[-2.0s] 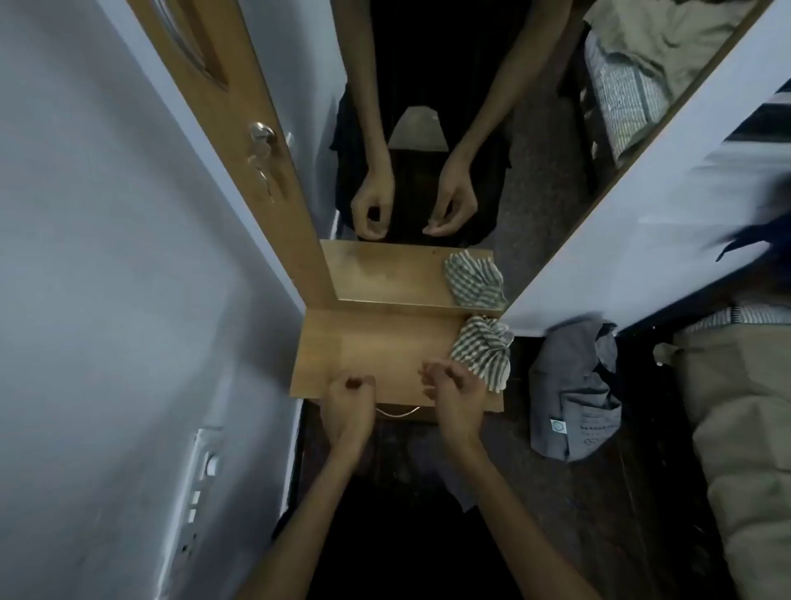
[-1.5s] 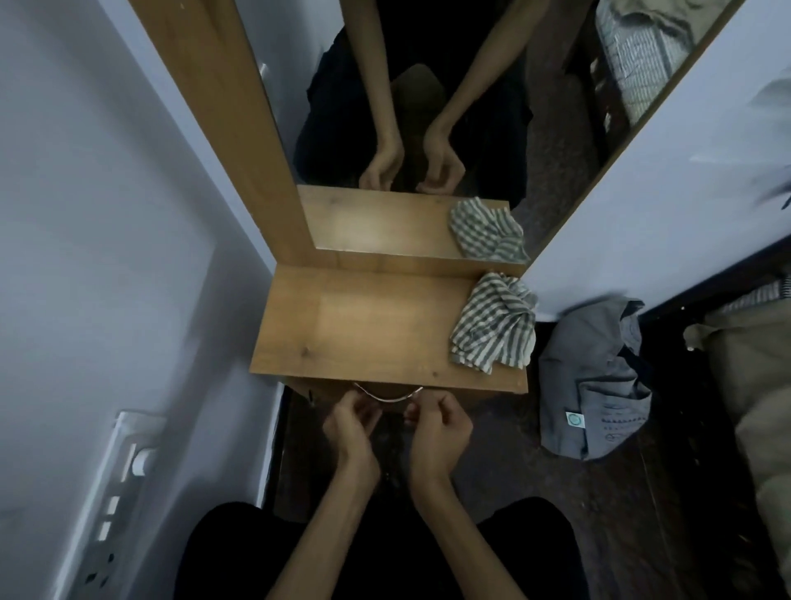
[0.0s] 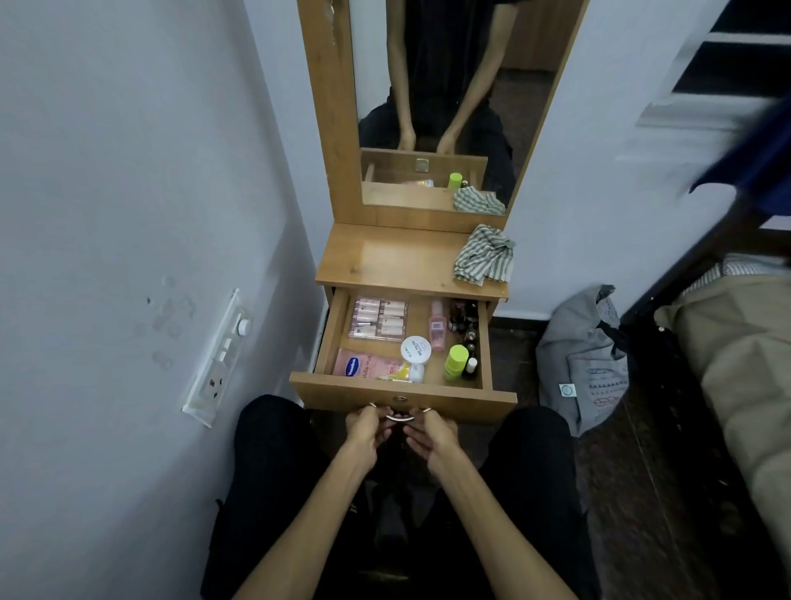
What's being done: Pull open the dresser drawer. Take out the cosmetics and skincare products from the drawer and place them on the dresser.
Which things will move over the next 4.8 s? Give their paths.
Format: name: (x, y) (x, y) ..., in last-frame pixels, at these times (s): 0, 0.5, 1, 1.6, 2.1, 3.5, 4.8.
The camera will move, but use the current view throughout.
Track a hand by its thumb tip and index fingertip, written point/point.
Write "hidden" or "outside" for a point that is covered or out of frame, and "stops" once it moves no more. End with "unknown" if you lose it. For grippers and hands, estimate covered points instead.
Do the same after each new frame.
clear case of pink cosmetics: (378, 319) (378, 319) (378, 319) (378, 319) (375, 313) (368, 272) (357, 233)
left hand: (387, 415)/(389, 410) (386, 437)/(389, 432) (360, 404)/(366, 407) (371, 329)/(374, 326) (377, 336)/(378, 330) (339, 286)/(347, 270) (333, 236)/(340, 232)
right hand: (416, 412)/(410, 412) (413, 434)/(408, 434) (402, 407)/(393, 416) (406, 332)/(400, 332) (397, 334)/(395, 338) (390, 293)/(399, 281) (376, 244)/(376, 239)

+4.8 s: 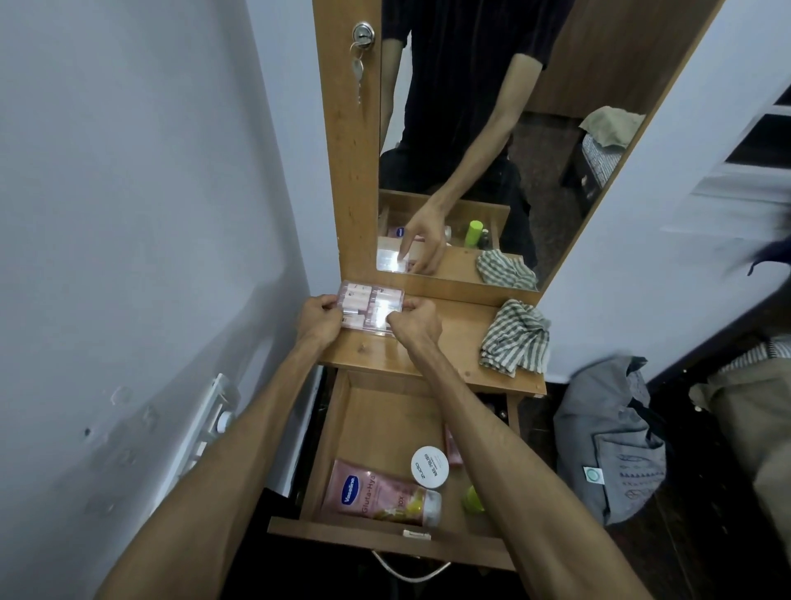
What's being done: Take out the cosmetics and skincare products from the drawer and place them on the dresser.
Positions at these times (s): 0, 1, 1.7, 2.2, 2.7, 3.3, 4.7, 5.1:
round white cream jar: (429, 466) (429, 466) (438, 463) (402, 413) (354, 374) (336, 339) (343, 345) (343, 345)
pink bottle with pale cap: (452, 445) (452, 445) hidden hidden (430, 423) (383, 329) (380, 335) (380, 335)
left hand: (340, 306)/(348, 301) (434, 436)/(434, 437) (448, 483)/(427, 441) (418, 432)/(400, 402) (375, 395)/(358, 361) (354, 355)/(338, 325) (431, 449)/(443, 446) (490, 515)/(489, 476)
right hand: (391, 320)/(391, 312) (461, 419)/(458, 426) (455, 428)/(458, 423) (454, 431)/(463, 406) (430, 421)/(447, 420) (374, 336)/(384, 325) (482, 415)/(476, 414) (514, 468)/(506, 460)

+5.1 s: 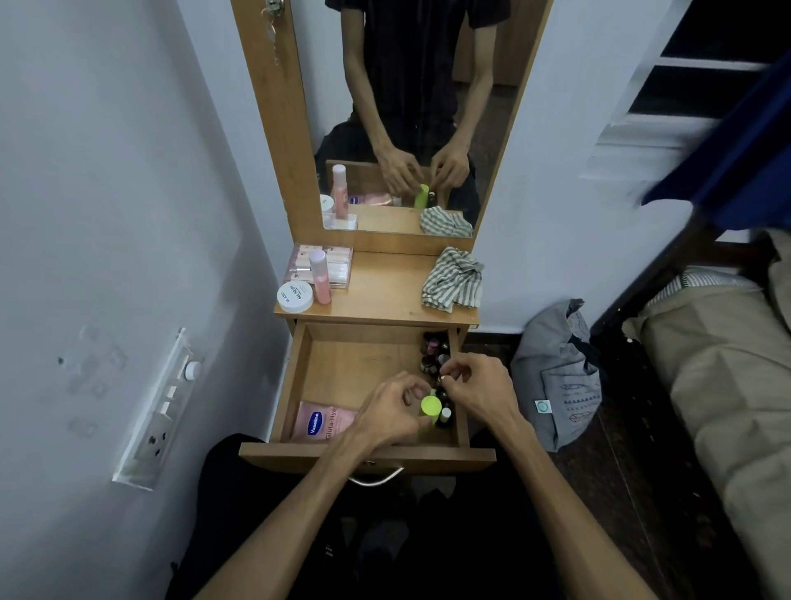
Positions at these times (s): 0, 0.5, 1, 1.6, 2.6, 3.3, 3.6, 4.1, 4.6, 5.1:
lime green bottle: (429, 409) (430, 412) (411, 408) (381, 304) (359, 242) stops
small dark bottle with white cap: (444, 417) (445, 417) (436, 418) (399, 325) (373, 246) stops
left hand: (430, 422)/(429, 392) (434, 422)/(433, 403) (417, 413)/(413, 395) (389, 301)/(382, 289) (365, 237)/(354, 236) (366, 231)/(354, 219) (369, 226)/(371, 222) (417, 348)/(422, 344) (452, 405)/(440, 394) (441, 403)/(431, 399)
right hand: (447, 380)/(442, 376) (446, 416)/(449, 409) (437, 414)/(444, 413) (400, 320)/(407, 320) (378, 240)/(376, 242) (373, 232)/(380, 233) (395, 259)/(391, 257) (436, 342)/(433, 339) (454, 381)/(442, 372) (448, 387)/(439, 377)

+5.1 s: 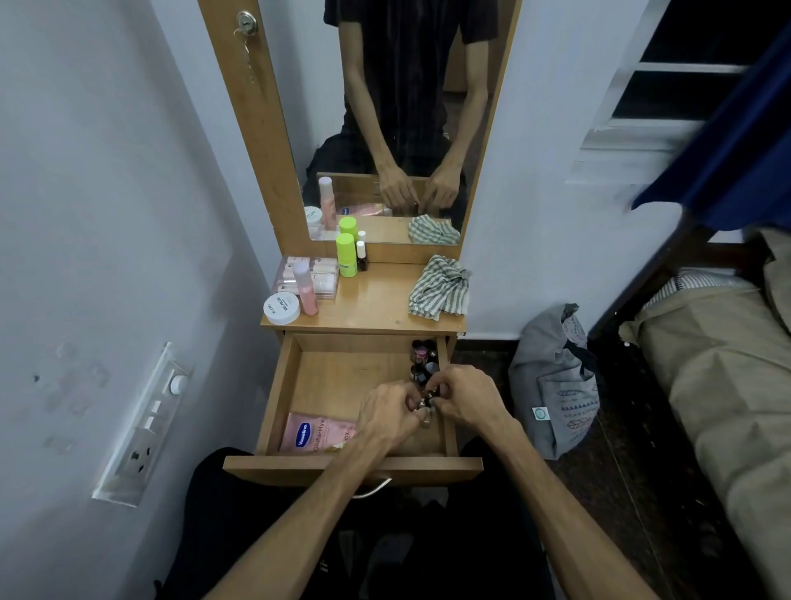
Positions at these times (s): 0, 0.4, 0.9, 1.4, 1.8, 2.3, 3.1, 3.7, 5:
beige nail polish with black cap: (423, 411) (390, 390) (379, 288) (375, 256) (375, 259) (378, 254) (377, 254) hidden (375, 254)
green nail polish with black cap: (433, 402) (411, 396) (395, 305) (392, 267) (390, 256) stops
left hand: (427, 412)/(417, 408) (391, 381)/(381, 380) (379, 274)/(373, 275) (371, 238)/(368, 241) (376, 237)/(371, 239) (384, 231)/(375, 232) (377, 235)/(368, 235) (384, 249)/(379, 245) (422, 381)/(420, 369)
right hand: (435, 396)/(426, 386) (417, 390)/(413, 382) (404, 295)/(398, 292) (402, 259)/(393, 252) (402, 243)/(388, 242) (405, 240)/(391, 241) (399, 239)/(389, 233) (407, 264)/(400, 264) (426, 383)/(438, 379)

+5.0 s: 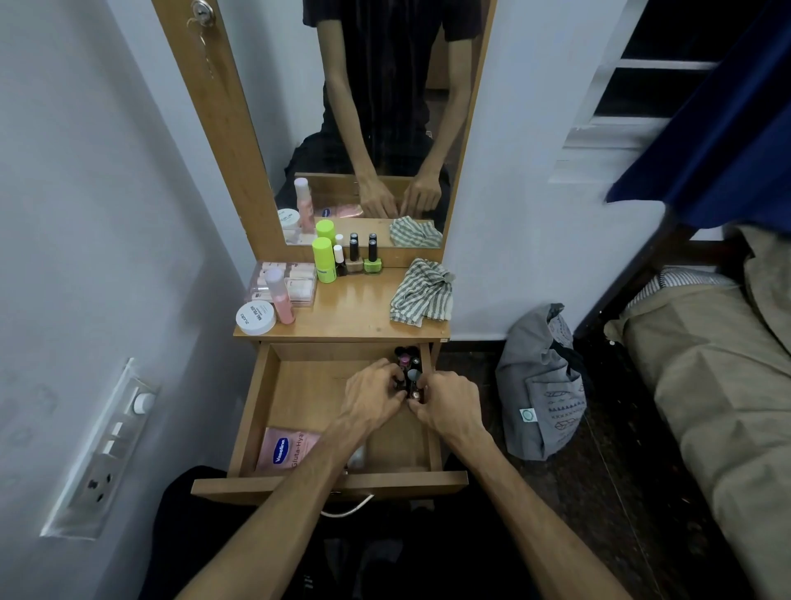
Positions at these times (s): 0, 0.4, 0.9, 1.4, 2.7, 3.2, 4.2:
dark brown nail polish with black cap: (400, 387) (401, 390) (401, 391) (369, 376) (347, 263) (349, 260) (346, 268)
small bottle with shiny gold cap: (417, 397) (417, 401) (417, 403) (393, 389) (358, 262) (357, 263) (356, 269)
left hand: (405, 391)/(402, 378) (404, 395)/(400, 384) (404, 393)/(400, 387) (370, 383)/(367, 376) (342, 266)/(342, 260) (341, 262)/(340, 258) (391, 356)/(392, 353)
right hand: (409, 393)/(422, 388) (411, 397)/(419, 390) (413, 397)/(419, 395) (391, 391)/(402, 388) (361, 263)/(362, 256) (357, 261)/(357, 253) (412, 360)/(413, 357)

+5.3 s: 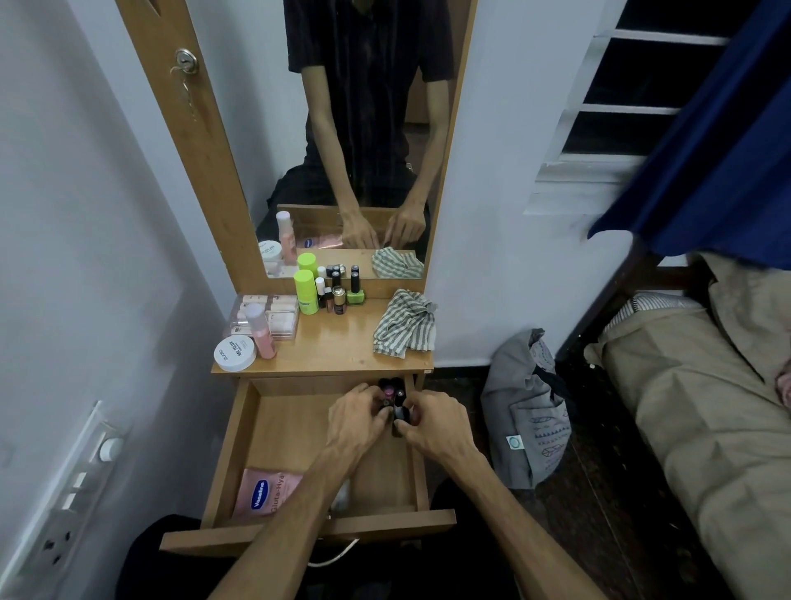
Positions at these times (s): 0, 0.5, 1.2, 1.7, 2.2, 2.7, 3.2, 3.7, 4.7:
purple nail polish with silver cap: (388, 412) (371, 408) (351, 324) (356, 301) stops
slim black bottle: (400, 419) (390, 414) (371, 331) (367, 301) stops
left hand: (389, 405)/(383, 397) (372, 398)/(364, 399) (351, 312)/(345, 311) (352, 283)/(353, 282) (348, 284)/(346, 283) (353, 287)/(348, 286) (367, 311)/(363, 308) (393, 388)/(392, 384) (390, 394)/(390, 384)
right hand: (397, 417)/(411, 415) (390, 409)/(402, 405) (370, 325)/(377, 323) (372, 298)/(376, 298) (368, 289)/(368, 284) (371, 295)/(374, 288) (383, 310)/(381, 307) (400, 377)/(404, 378) (400, 393)/(401, 389)

